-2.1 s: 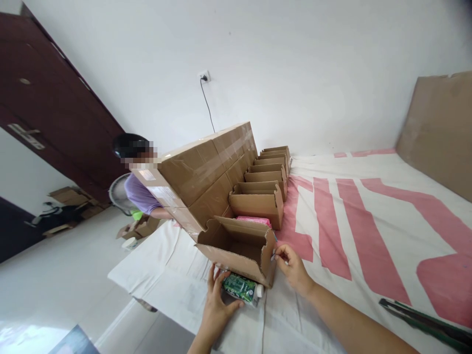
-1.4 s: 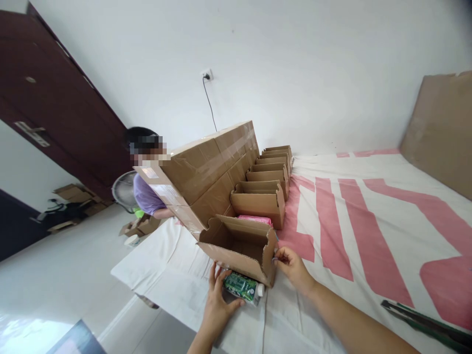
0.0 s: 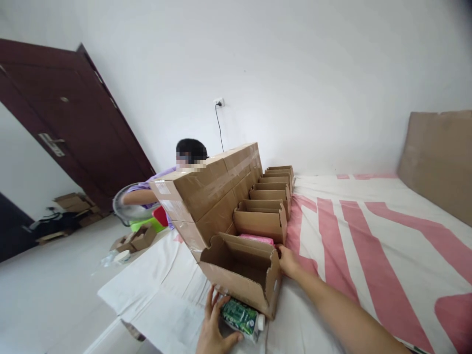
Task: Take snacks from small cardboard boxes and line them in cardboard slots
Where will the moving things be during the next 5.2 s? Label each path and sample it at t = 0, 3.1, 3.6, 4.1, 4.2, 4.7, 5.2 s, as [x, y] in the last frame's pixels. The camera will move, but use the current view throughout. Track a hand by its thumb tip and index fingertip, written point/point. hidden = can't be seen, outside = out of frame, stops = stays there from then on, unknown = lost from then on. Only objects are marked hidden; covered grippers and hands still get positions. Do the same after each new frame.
pink snack pack: [257, 240] [257, 240] [259, 240] [263, 232] [264, 231] stops
green drink carton: [243, 318] [243, 314] [243, 315] [243, 316] [243, 315] [244, 316] [250, 300]
open cardboard slot: [241, 272] [243, 276] [243, 277] [244, 275] [244, 274] [243, 273] [249, 258]
left hand: [241, 328]/[229, 300] [243, 325]/[229, 299] [242, 326]/[229, 299] [242, 327]/[229, 299] [242, 327]/[229, 299] [242, 328]/[231, 297] [250, 309]/[241, 283]

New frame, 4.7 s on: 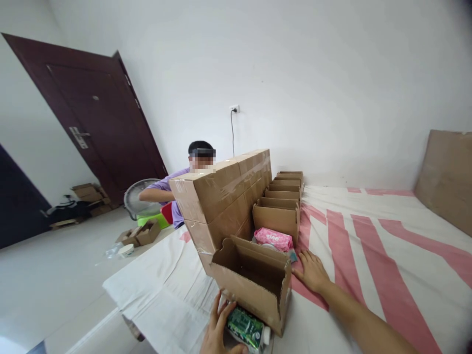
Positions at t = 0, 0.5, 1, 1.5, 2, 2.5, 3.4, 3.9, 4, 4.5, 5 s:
green drink carton: [247, 327] [254, 311] [257, 295] [256, 291] [256, 291] [256, 288] stops
open cardboard slot: [251, 281] [257, 265] [260, 257] [263, 253] stops
left hand: [244, 341]/[235, 305] [254, 321]/[245, 292] [255, 304]/[246, 279] [255, 305]/[257, 298] [254, 304]/[254, 292] [256, 306]/[257, 296] [258, 313]/[260, 292] [256, 304]/[258, 296] stops
right hand: [294, 269]/[298, 254] [294, 266]/[297, 254] [297, 263]/[297, 254] stops

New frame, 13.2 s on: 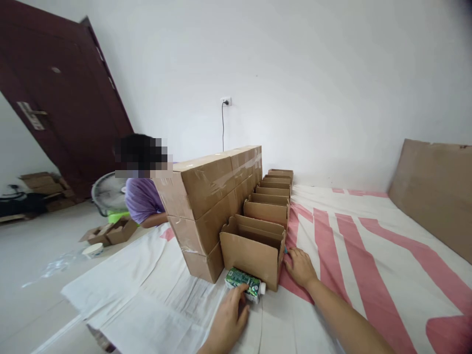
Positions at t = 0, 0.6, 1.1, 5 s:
right hand: [287, 258]/[287, 252] [287, 258]/[287, 251] [287, 258]/[286, 251] [276, 223]/[287, 206]

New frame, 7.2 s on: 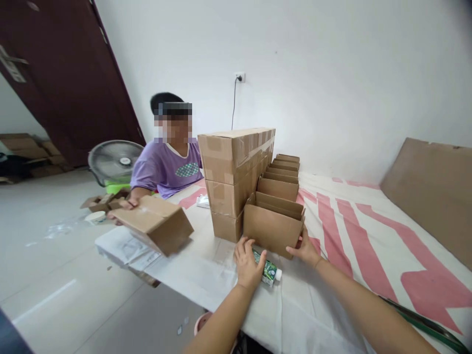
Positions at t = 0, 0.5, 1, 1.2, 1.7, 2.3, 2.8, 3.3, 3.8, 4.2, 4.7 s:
green drink carton: [267, 269] [268, 271] [262, 244] [264, 245] [263, 245] [263, 246] [269, 246] stops
small cardboard box with flaps: [155, 224] [155, 224] [155, 224] [155, 224] [194, 245] [204, 252] [246, 283] [332, 318] [333, 321] [336, 331] [331, 327]
green and black utility knife: [420, 323] [420, 323] [420, 323] [420, 323] [420, 323] [420, 323] [420, 323] [401, 312] [406, 307] [364, 302] [370, 294]
left hand: [261, 250]/[254, 242] [258, 249]/[259, 247] [254, 248]/[255, 244] [261, 265]/[264, 257] [173, 209]/[176, 209] [196, 222]/[192, 217] [230, 248]/[229, 238] [290, 279]/[292, 261] [289, 285]/[293, 264] stops
right hand: [286, 248]/[297, 220] [284, 249]/[290, 234] [273, 258]/[264, 246] [275, 253]/[268, 242] [275, 254]/[268, 242] [274, 255]/[268, 242] [289, 264]/[281, 246] [401, 314]/[387, 299] [391, 290]/[382, 274] [321, 280]/[302, 275] [329, 294]/[320, 296]

